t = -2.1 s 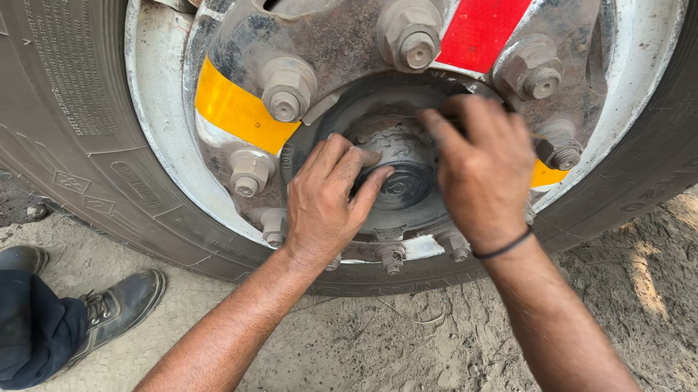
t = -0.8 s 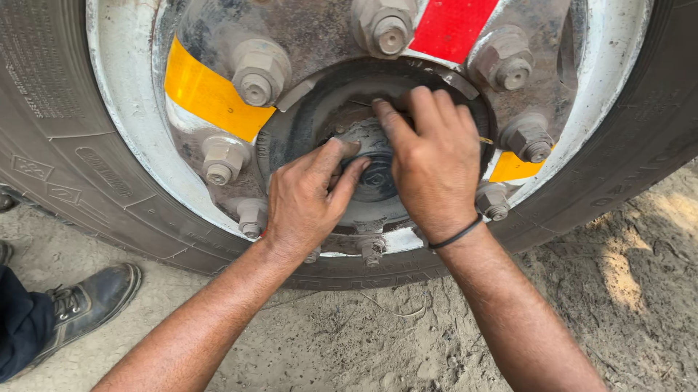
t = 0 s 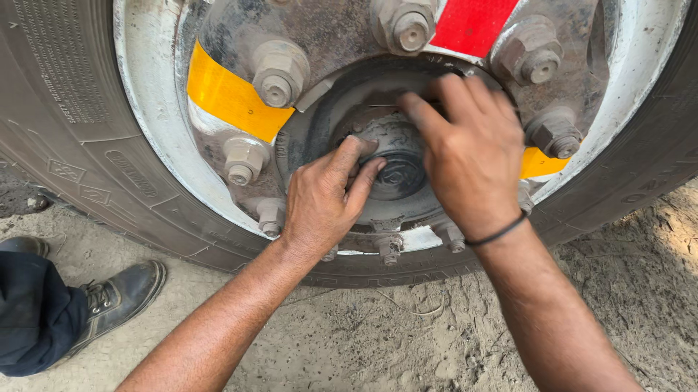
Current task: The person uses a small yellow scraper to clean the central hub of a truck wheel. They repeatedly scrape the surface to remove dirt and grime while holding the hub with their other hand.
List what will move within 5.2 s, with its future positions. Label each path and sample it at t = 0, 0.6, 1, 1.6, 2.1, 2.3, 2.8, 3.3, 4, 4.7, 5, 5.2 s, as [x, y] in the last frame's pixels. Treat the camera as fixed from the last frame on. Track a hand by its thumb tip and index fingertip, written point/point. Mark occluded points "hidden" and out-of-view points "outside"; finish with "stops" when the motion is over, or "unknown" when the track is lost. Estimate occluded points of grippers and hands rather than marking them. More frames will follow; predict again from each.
small yellow scraper blade: [433, 111] [425, 103] [416, 112] [415, 110] [407, 120] [445, 97] [452, 104] [452, 117] [439, 142] [494, 104] [473, 117] [463, 138]
left hand: [380, 165]/[368, 151] [350, 134]/[353, 110] [350, 134]/[354, 117] [351, 133]/[353, 115] [348, 134]/[346, 121] [347, 136]/[346, 123] [350, 138]/[349, 123] [354, 143]/[354, 121] [360, 148]/[356, 113] [374, 160]/[351, 110] [380, 165]/[350, 110] [382, 164]/[352, 109]
right hand: [424, 120]/[406, 99] [386, 125]/[374, 103] [440, 120]/[453, 102] [442, 106]/[438, 100] [431, 114]/[429, 108] [455, 93]/[452, 90] [455, 104]/[464, 96] [451, 114]/[466, 104] [430, 115]/[433, 107] [475, 99]/[477, 88] [459, 108]/[458, 101] [453, 123]/[450, 116]

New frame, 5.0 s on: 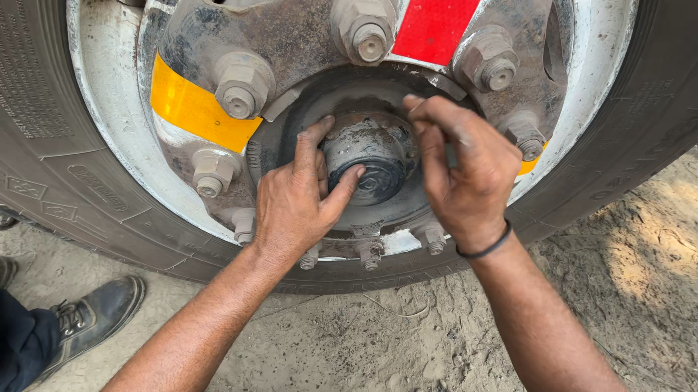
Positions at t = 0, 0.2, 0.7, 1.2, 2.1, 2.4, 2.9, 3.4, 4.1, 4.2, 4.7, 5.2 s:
small yellow scraper blade: [442, 123] [433, 144] [469, 122] hidden hidden [390, 105] [323, 106] [349, 87] [329, 96] [337, 88] [322, 116] [353, 95]
left hand: [357, 172]/[324, 119] [359, 171]/[326, 119] [357, 176]/[327, 118] [355, 179]/[323, 120] [352, 188]/[319, 161] [353, 191]/[320, 166] [346, 190]/[313, 170] [348, 188]/[314, 172] [347, 188]/[314, 177] [348, 188]/[314, 177] [350, 190]/[313, 169] [354, 188]/[322, 185]
right hand: [428, 114]/[426, 108] [423, 130]/[418, 123] [440, 125]/[440, 110] [438, 129]/[440, 115] [372, 120]/[368, 106] [380, 103]/[381, 91] [329, 105]/[329, 104] [331, 95]/[330, 91] [319, 103]/[321, 98] [322, 98]/[322, 94] [329, 102]/[330, 99] [348, 98]/[349, 91]

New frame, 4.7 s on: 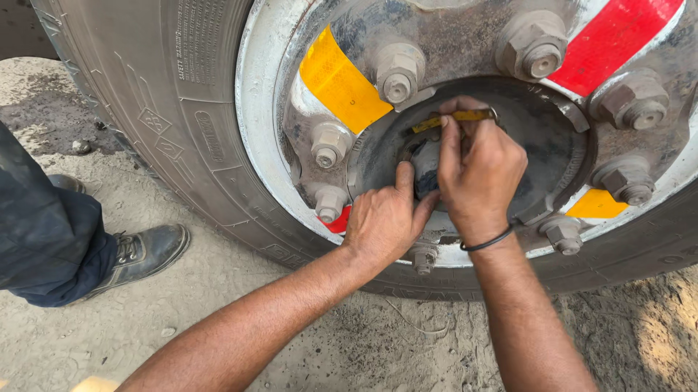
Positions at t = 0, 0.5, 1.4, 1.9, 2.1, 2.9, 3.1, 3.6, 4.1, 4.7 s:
small yellow scraper blade: [449, 119] [484, 106] [451, 107] [394, 136] [434, 112] [451, 110] [517, 106] [567, 114] [559, 116] [577, 124]
left hand: [439, 195]/[403, 166] [444, 194]/[405, 183] [445, 195]/[406, 193] [439, 198]/[408, 195] [438, 200]/[403, 191] [442, 199]/[404, 196] [444, 196]/[406, 194] [444, 196]/[406, 193] [445, 197]/[405, 195] [445, 198]/[406, 190]
right hand: [461, 108]/[463, 105] [479, 108]/[482, 102] [447, 113]/[449, 108] [400, 141]/[408, 131] [420, 122]/[423, 110] [453, 114]/[454, 104] [510, 98]/[512, 93] [554, 103]/[557, 96] [544, 111]/[544, 105] [562, 117]/[565, 107]

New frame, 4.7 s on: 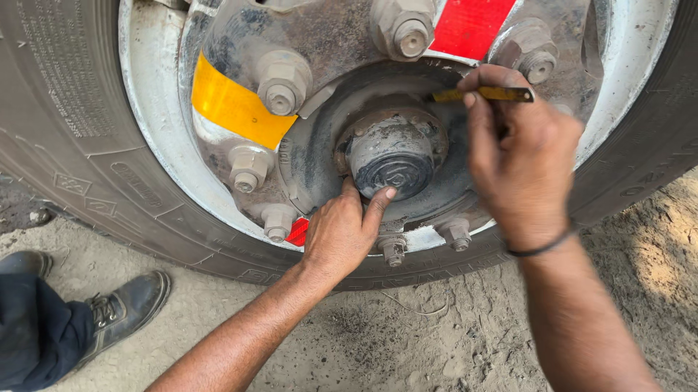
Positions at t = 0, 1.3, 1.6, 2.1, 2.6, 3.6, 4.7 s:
small yellow scraper blade: [478, 95] [481, 167] [462, 176] [485, 207] [478, 244] [457, 213] hidden
left hand: [388, 192]/[354, 191] [384, 189]/[348, 181] [414, 175]/[420, 143] [432, 177]/[433, 144] [435, 174]/[420, 152] [430, 171]/[415, 148] [430, 167]/[415, 146]
right hand: [462, 91]/[462, 81] [473, 170]/[475, 161] [456, 176]/[458, 166] [475, 205]/[482, 195] [465, 216]/[467, 198] [454, 203]/[457, 184] [458, 194]/[457, 180]

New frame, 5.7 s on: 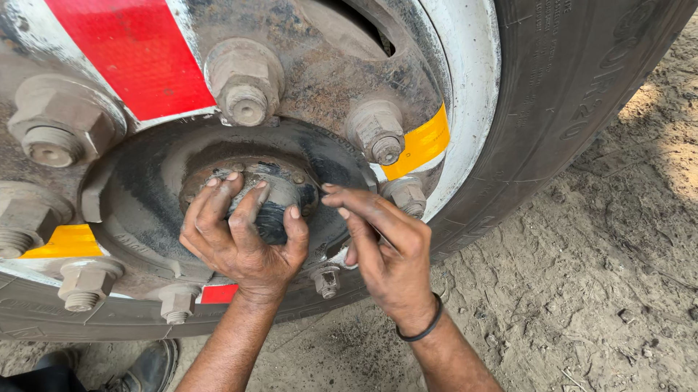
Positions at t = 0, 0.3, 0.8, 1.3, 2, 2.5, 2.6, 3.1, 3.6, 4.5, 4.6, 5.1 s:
small yellow scraper blade: hidden [371, 249] [359, 236] [357, 239] [355, 243] [351, 229] [350, 227] [350, 249] [360, 214] [321, 231] [340, 228] [339, 234]
left hand: [289, 203]/[262, 189] [291, 203]/[260, 188] [289, 203]/[259, 188] [286, 203]/[258, 189] [289, 203]/[258, 186] [288, 204]/[257, 186] [287, 204]/[257, 187] [287, 203]/[257, 186] [288, 202]/[256, 184] [264, 210]/[253, 181] [258, 213]/[253, 184] [244, 216]/[240, 191]
right hand: [343, 212]/[329, 198] [348, 204]/[333, 182] [337, 196]/[320, 176] [333, 187]/[316, 167] [337, 202]/[320, 178] [347, 218]/[337, 196] [347, 225]/[339, 203] [334, 239]/[330, 217] [344, 212]/[335, 201] [307, 222]/[302, 218] [327, 222]/[326, 214] [315, 227]/[315, 218]

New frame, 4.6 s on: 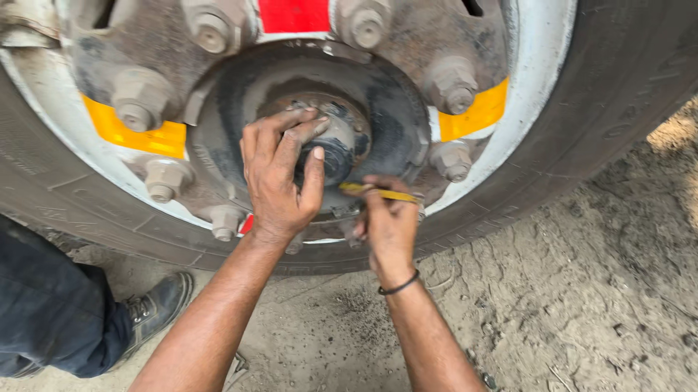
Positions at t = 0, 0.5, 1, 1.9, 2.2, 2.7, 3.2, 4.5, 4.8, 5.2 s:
small yellow scraper blade: [378, 193] [376, 199] [336, 210] [315, 90] [277, 101] [231, 118] [240, 109] [230, 123] [231, 112] [218, 154]
left hand: [320, 153]/[323, 125] [310, 151]/[314, 125] [295, 153]/[299, 130] [286, 182]/[264, 168] [329, 205]/[323, 185] [362, 217]/[365, 192] [375, 224]/[374, 193] [360, 221]/[372, 199] [362, 221]/[370, 199] [356, 218]/[362, 184]
right hand: [368, 184]/[367, 178] [355, 188]/[355, 181] [315, 194]/[313, 192] [289, 84]/[299, 77] [258, 104]/[270, 99] [209, 126]/[222, 121] [237, 129]/[241, 123] [239, 143]/[235, 135] [230, 132]/[240, 131] [210, 155]/[229, 142]

